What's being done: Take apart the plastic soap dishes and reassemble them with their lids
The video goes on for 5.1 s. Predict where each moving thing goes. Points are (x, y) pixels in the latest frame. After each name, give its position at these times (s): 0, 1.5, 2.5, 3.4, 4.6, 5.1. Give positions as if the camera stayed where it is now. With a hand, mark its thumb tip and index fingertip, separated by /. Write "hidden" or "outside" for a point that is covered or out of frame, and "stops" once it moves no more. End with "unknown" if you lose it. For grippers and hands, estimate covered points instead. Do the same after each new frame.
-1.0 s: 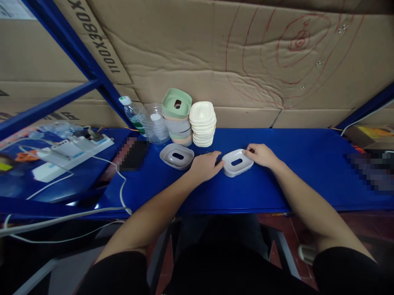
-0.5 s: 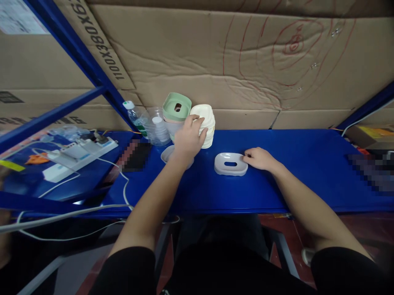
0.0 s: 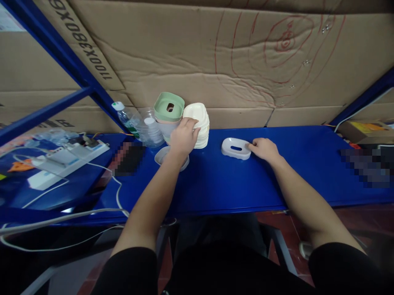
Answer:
lavender slotted soap dish: (236, 148) (240, 142) (227, 162) stops
cream soap dish base: (195, 114) (227, 163) stops
left hand: (197, 129)/(197, 123) (217, 175)/(220, 154) (218, 175)/(219, 149) (150, 131)/(142, 124) (147, 127)/(146, 126) (139, 120)/(141, 122)
right hand: (247, 145)/(252, 150) (240, 153)/(246, 134) (232, 178)/(224, 152) stops

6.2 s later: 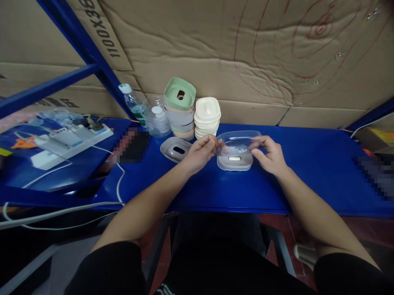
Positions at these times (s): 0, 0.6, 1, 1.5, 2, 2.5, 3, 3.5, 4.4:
lavender slotted soap dish: (235, 160) (235, 160) (235, 160) (236, 158) (235, 156) (279, 135) (295, 133) (302, 132) (309, 136)
lavender slotted soap dish: (176, 150) (176, 150) (176, 150) (176, 150) (176, 150) (176, 150) (170, 145) (194, 152) (220, 156)
clear plastic lid: (238, 143) (236, 152) (236, 156) (236, 154) (236, 152) (280, 132) (296, 131) (303, 130) (310, 133)
left hand: (215, 137)/(213, 146) (228, 161)/(225, 140) (230, 170)/(222, 147) (230, 167)/(222, 145) (225, 164)/(222, 144) (218, 152)/(213, 147) (208, 152)/(192, 156) (223, 158)/(214, 156) (221, 169)/(223, 163)
right hand: (250, 150)/(250, 138) (245, 149)/(255, 160) (244, 151)/(255, 162) (244, 151)/(255, 163) (242, 164)/(237, 150) (279, 140)/(283, 131) (294, 139)/(305, 128) (299, 135)/(314, 127) (246, 152)/(243, 140)

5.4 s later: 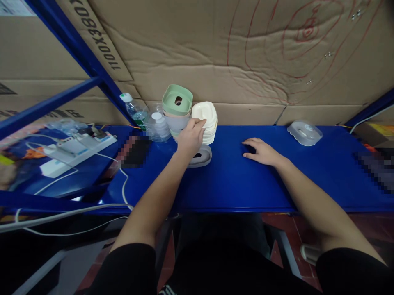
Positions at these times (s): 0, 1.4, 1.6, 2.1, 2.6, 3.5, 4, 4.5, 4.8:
lavender slotted soap dish: (199, 156) (186, 152) (201, 149) (235, 152) (241, 156) (235, 161) stops
cream soap dish base: (204, 113) (239, 166) (239, 166) (239, 166) (239, 166) (236, 163) stops
left hand: (202, 129)/(205, 120) (209, 156)/(208, 146) (208, 151)/(213, 141) (221, 151)/(220, 132) (227, 166)/(226, 145) (223, 171)/(220, 162) (162, 122)/(157, 116) (161, 125)/(156, 125) (161, 124)/(154, 123)
right hand: (243, 155)/(240, 144) (246, 159)/(241, 150) (243, 154)/(242, 144) (240, 168)/(242, 128) (246, 174)/(238, 140) (241, 176)/(229, 151) stops

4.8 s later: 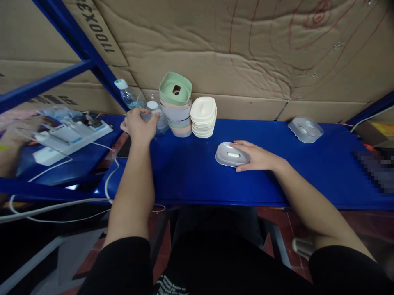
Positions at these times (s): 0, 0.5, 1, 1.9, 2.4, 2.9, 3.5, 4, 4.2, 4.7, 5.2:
clear plastic lid: (153, 107) (150, 101) (140, 96) (188, 117) (231, 144) (232, 145) (234, 150) (234, 150) (235, 150) (235, 149) (233, 148)
left hand: (158, 114)/(151, 113) (162, 117)/(140, 103) (155, 114)/(125, 102) (166, 146)/(166, 119) (213, 140)/(215, 151) (220, 141)/(221, 131) (221, 143)/(222, 137) (225, 147)/(222, 138) (228, 157)/(224, 139) (227, 158)/(222, 139) (224, 158)/(222, 145)
right hand: (236, 172)/(228, 145) (236, 173)/(227, 145) (236, 173)/(227, 145) (236, 173)/(228, 145) (243, 148)/(243, 145) (244, 143)/(255, 152) (242, 144)/(254, 158) (242, 144)/(254, 159) (242, 144)/(255, 159) (243, 145)/(252, 157) (235, 166)/(230, 139)

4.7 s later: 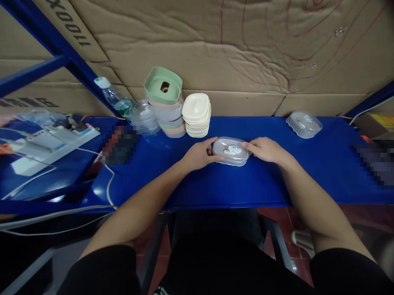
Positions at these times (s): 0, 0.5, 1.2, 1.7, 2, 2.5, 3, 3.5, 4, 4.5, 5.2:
lavender slotted soap dish: (230, 152) (228, 151) (228, 150) (276, 125) (287, 125) (289, 122) (292, 125) stops
cream soap dish base: (196, 106) (196, 106) (196, 106) (196, 106) (196, 106) (196, 106) (197, 107) (196, 106) (226, 152) (221, 150) (219, 149)
clear plastic lid: (231, 149) (229, 148) (230, 147) (277, 122) (288, 121) (289, 119) (292, 122) stops
left hand: (224, 159)/(218, 138) (221, 158)/(218, 144) (218, 158)/(216, 146) (215, 157)/(213, 145) (215, 158)/(213, 145) (206, 139)/(205, 133) (195, 126)/(195, 114) (192, 124)/(195, 117) (211, 161)/(215, 157) (212, 155)/(212, 150) (210, 154)/(212, 147)
right hand: (240, 144)/(250, 156) (233, 166)/(226, 138) (230, 167)/(223, 140) (264, 135)/(274, 118) (274, 131)/(277, 120) (276, 129)/(279, 119) (244, 145)/(243, 132) (244, 145)/(244, 133) (243, 140)/(241, 131) (240, 147)/(238, 138) (240, 148)/(238, 138)

